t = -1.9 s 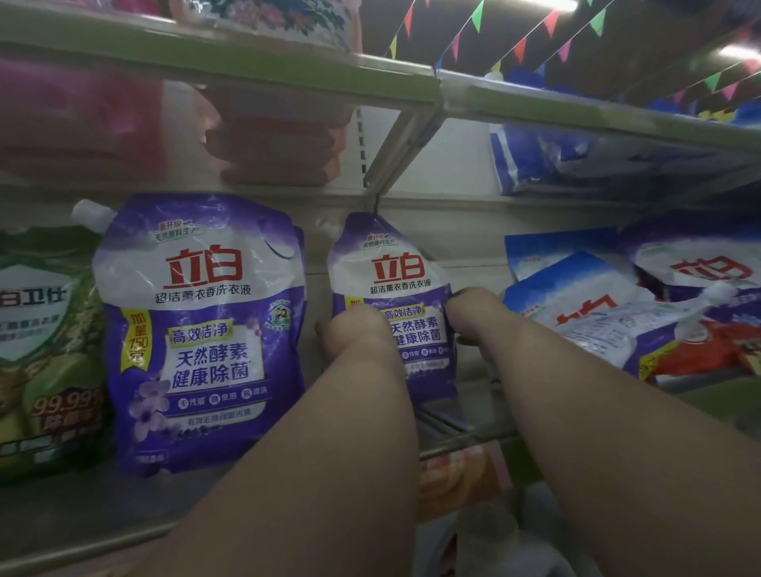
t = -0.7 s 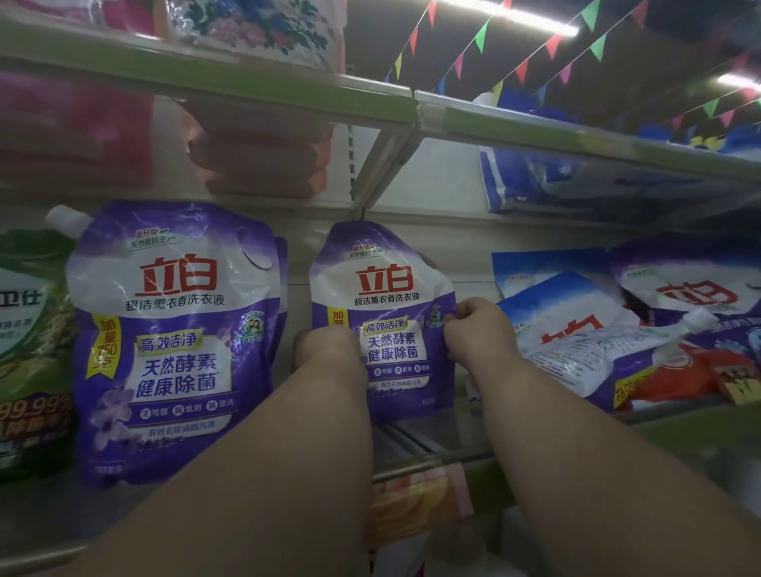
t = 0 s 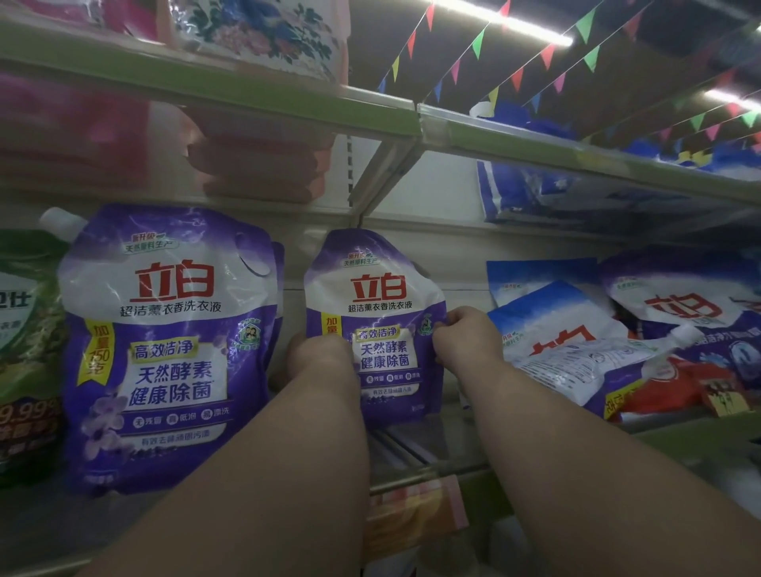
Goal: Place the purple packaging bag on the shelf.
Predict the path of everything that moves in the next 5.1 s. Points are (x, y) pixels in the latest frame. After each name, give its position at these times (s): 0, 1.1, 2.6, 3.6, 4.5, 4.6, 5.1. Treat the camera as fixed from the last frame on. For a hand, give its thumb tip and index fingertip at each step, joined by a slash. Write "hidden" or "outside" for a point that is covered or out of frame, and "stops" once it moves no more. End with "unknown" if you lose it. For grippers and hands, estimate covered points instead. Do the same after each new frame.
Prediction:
small purple detergent pouch: (377, 328) (358, 328) stops
small purple detergent pouch: (591, 368) (591, 368) (591, 368) (625, 377) (548, 335) (532, 331) (463, 331)
left hand: (352, 381)/(334, 364) (337, 370)/(323, 366) (543, 319)/(482, 289) (592, 369)/(574, 344) (494, 320)/(502, 350) (480, 318)/(488, 347) (430, 354)/(437, 366)
right hand: (439, 321)/(443, 321) (412, 336)/(417, 335) (551, 302)/(563, 292) (644, 397)/(654, 378) (538, 350)/(542, 324) (532, 342)/(541, 304) (484, 335)/(481, 281)

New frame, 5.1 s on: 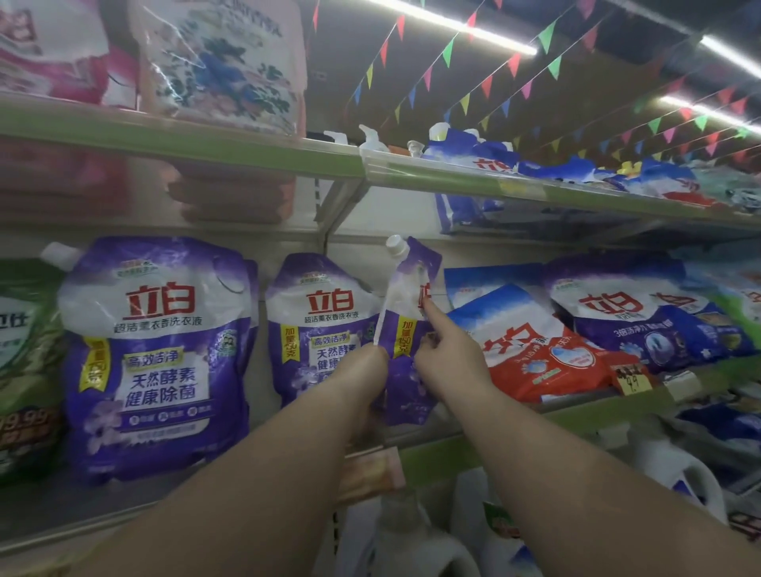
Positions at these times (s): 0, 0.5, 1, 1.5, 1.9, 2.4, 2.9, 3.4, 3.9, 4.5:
small purple detergent pouch: (407, 333) (394, 335) (403, 335) (402, 336) (401, 336) (403, 335) (410, 334) (408, 335) (410, 336) (374, 333)
left hand: (385, 353)/(392, 364) (377, 345)/(372, 347) (389, 331)/(387, 337) (387, 331)/(386, 334) (379, 334)/(370, 340) (356, 332)/(346, 337) (370, 342)/(360, 338) (369, 344)/(365, 352) (363, 340)/(365, 354) (311, 340)/(316, 352)
right hand: (430, 336)/(427, 290) (406, 334)/(408, 295) (419, 346)/(408, 334) (421, 309)/(406, 323) (416, 322)/(404, 336) (432, 311)/(422, 333) (444, 314)/(438, 330) (436, 319)/(428, 333) (436, 321)/(431, 334) (402, 315)/(400, 324)

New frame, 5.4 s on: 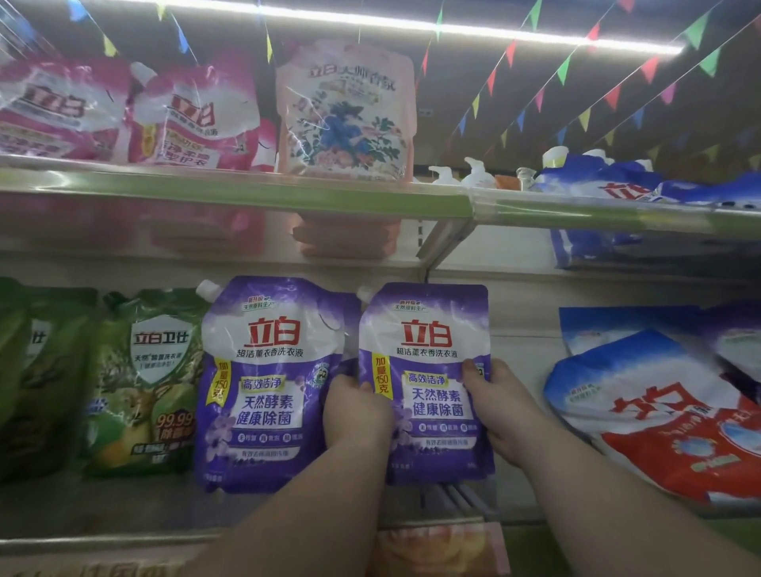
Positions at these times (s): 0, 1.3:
left hand: (360, 392)/(358, 388) (383, 426)/(383, 395)
right hand: (460, 362)/(458, 366) (456, 383)/(486, 395)

